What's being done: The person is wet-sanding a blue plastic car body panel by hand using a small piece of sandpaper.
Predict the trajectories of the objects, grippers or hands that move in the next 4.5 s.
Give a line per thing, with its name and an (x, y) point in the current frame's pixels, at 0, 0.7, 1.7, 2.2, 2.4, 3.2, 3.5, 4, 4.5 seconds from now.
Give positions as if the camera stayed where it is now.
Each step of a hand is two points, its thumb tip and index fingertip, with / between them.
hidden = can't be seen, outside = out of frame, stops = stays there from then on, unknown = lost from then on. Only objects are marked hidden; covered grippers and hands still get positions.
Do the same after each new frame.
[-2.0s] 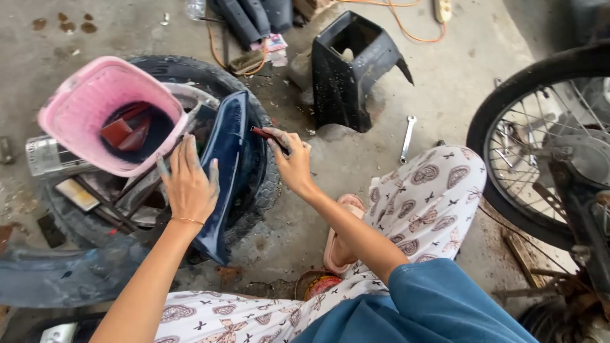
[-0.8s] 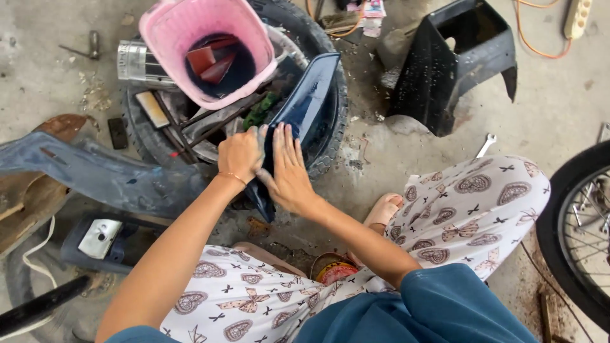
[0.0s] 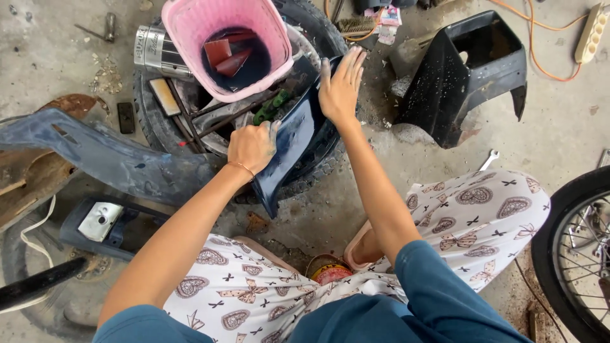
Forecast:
glossy dark blue plastic panel: (295, 135) (294, 131) (294, 133) (297, 133) (294, 132) (295, 149) stops
left hand: (276, 132)/(265, 136) (275, 133)/(265, 135) (275, 128)/(265, 135) (277, 128)/(266, 142) (277, 130)/(266, 141) (279, 140)/(269, 148) stops
right hand: (323, 63)/(352, 47) (276, 146)/(293, 110) (320, 62)/(349, 44) (327, 58)/(358, 43) (283, 135)/(304, 100) (300, 108)/(329, 78) (337, 70)/(365, 54) (334, 77)/(366, 64) (335, 73)/(367, 65)

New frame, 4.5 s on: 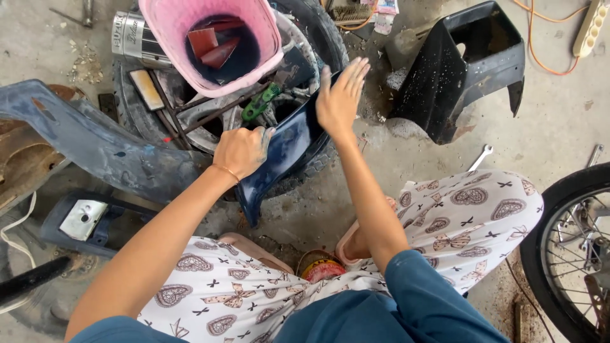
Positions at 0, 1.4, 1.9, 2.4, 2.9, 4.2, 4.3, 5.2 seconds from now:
left hand: (270, 133)/(255, 146) (272, 137)/(256, 145) (268, 140)/(256, 144) (268, 142)/(258, 147) (272, 140)/(258, 147) (262, 148)/(258, 143) (263, 149)/(258, 145) (252, 153)/(258, 144)
right hand: (326, 67)/(361, 58) (312, 80)/(346, 63) (310, 83)/(345, 65) (294, 111)/(327, 88) (308, 93)/(341, 75) (263, 157)/(290, 120) (290, 110)/(322, 85) (265, 156)/(289, 120)

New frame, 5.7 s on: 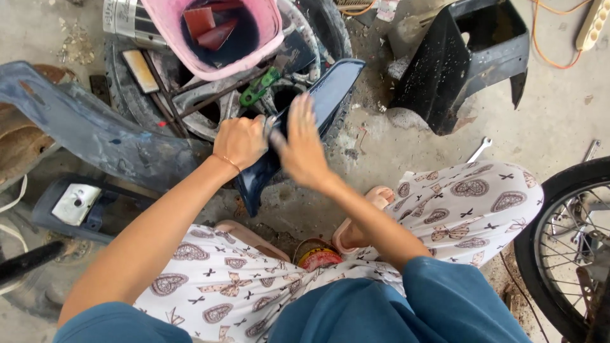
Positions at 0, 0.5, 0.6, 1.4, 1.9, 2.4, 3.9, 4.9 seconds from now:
left hand: (261, 131)/(257, 131) (267, 129)/(256, 131) (266, 129)/(256, 131) (265, 130)/(257, 130) (266, 133)/(257, 131) (267, 131)/(255, 130) (266, 126)/(257, 132) (272, 123)/(254, 136)
right hand: (271, 126)/(299, 94) (274, 125)/(303, 92) (307, 75)/(340, 55) (254, 167)/(279, 125) (264, 151)/(291, 113) (260, 155)/(284, 118) (277, 128)/(306, 96) (322, 71)/(356, 56)

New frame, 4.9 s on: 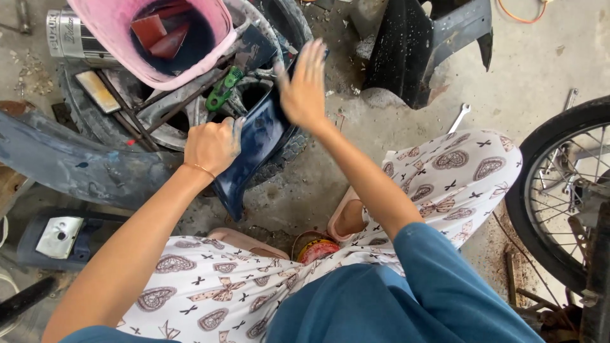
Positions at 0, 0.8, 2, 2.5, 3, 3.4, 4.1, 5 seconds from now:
glossy dark blue plastic panel: (262, 133) (267, 119) (264, 125) (260, 129) (264, 129) (265, 123) (266, 122) (259, 133)
folded dark red sandpaper: hidden hidden hidden hidden hidden (322, 104) (260, 194) (286, 106)
left hand: (240, 122)/(225, 139) (237, 131)/(228, 131) (239, 125)/(226, 131) (241, 123)/(226, 134) (238, 124)/(223, 141) (232, 114)/(228, 125) (228, 111)/(226, 110) (210, 131)/(202, 152)
right hand: (279, 61)/(312, 40) (226, 172)/(246, 126) (226, 194)/(241, 144) (243, 158)/(264, 98) (311, 67)/(308, 43) (334, 91)/(335, 74) (274, 185)/(232, 170) (275, 122)/(273, 105)

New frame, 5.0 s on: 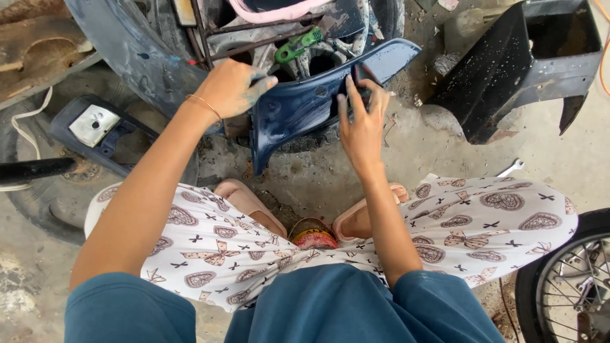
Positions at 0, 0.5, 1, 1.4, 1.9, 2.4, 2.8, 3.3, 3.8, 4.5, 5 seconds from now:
folded dark red sandpaper: (360, 84) (276, 133) (258, 128) (261, 151) (256, 139) (384, 53) (398, 11) outside outside (414, 15) (355, 93)
left hand: (275, 80)/(258, 97) (275, 81)/(260, 99) (276, 80)/(251, 101) (279, 82)/(250, 100) (279, 80)/(250, 98) (280, 78)/(257, 99) (284, 81)/(252, 100) (288, 75)/(269, 60) (286, 74)/(267, 50) (310, 90)/(292, 83) (309, 94)/(292, 92)
right hand: (341, 96)/(348, 77) (255, 180)/(270, 136) (232, 179)/(255, 132) (236, 204)/(256, 153) (236, 191)/(250, 143) (374, 73)/(388, 49) (402, 21)/outside outside outside (409, 20)/(419, 24) (339, 96)/(351, 108)

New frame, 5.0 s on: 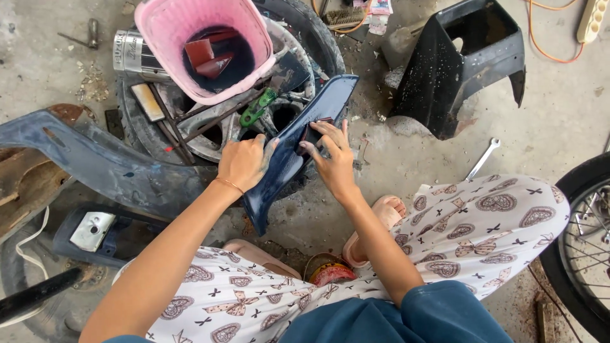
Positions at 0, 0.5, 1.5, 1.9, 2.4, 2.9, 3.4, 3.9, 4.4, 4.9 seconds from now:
glossy dark blue plastic panel: (295, 149) (294, 150) (295, 152) (294, 155) (298, 168) stops
folded dark red sandpaper: (315, 136) (309, 132) (334, 99) (337, 73) (360, 61) (323, 94) (317, 109) (292, 118) (262, 117) (251, 128)
left hand: (277, 147)/(262, 149) (277, 146)/(261, 152) (276, 148)/(260, 155) (276, 149)/(261, 153) (288, 171)/(252, 143) (251, 174)/(187, 151) (230, 170)/(193, 114) (216, 170)/(173, 138) (211, 179)/(167, 130) (216, 172)/(185, 123)
right hand: (301, 143)/(316, 149) (292, 164)/(299, 126) (315, 114)/(326, 90) (331, 71)/(342, 75) (363, 62)/(365, 61) (326, 97)/(336, 91) (323, 115)/(329, 106) (294, 123)/(305, 115) (265, 123)/(274, 114) (257, 129)/(259, 121)

